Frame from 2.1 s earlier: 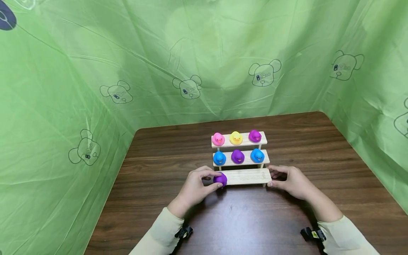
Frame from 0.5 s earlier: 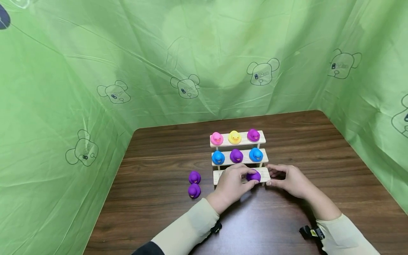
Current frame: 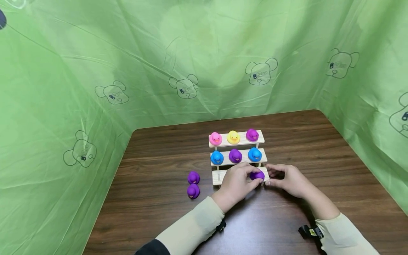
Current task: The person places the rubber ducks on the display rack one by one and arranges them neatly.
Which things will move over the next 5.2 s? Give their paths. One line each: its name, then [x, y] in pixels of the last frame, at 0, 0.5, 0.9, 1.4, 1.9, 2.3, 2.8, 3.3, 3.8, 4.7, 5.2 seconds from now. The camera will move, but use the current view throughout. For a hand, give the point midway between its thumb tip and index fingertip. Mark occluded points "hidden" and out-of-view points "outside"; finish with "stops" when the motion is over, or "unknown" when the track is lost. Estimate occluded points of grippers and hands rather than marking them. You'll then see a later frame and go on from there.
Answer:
left hand: [262, 177] [262, 177] [263, 177] [262, 176] [255, 176] [247, 176] [227, 175] [201, 168] [192, 169] [193, 178] [193, 179]

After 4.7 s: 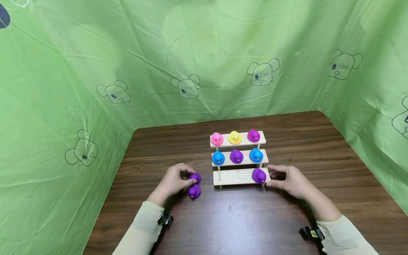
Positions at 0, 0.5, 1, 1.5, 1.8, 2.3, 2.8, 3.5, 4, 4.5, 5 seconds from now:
purple rubber duck: [194, 178] [195, 179] [194, 177] [195, 176] [197, 176] [202, 175] [211, 176] [224, 178] [234, 178] [239, 177] [240, 177]
left hand: [194, 178] [194, 179] [194, 177] [195, 174] [197, 175] [202, 176] [211, 177] [225, 178] [236, 179] [243, 178] [243, 178]

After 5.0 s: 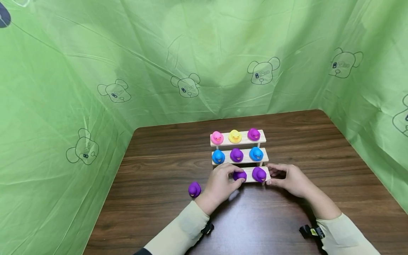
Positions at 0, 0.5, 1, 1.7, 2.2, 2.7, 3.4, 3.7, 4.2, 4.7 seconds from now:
left hand: [243, 177] [243, 177] [243, 176] [223, 177] [201, 177] [195, 188] stops

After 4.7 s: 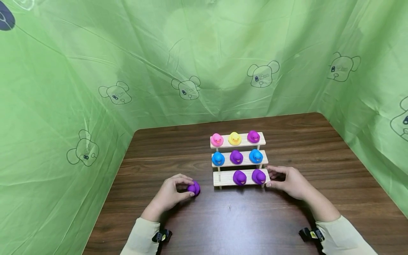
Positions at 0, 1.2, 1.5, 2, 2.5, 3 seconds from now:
purple rubber duck: [194, 188] [202, 181] [206, 180] [215, 177] [219, 178] [220, 179]
left hand: [193, 192] [201, 183] [207, 181] [215, 179] [220, 180] [222, 179]

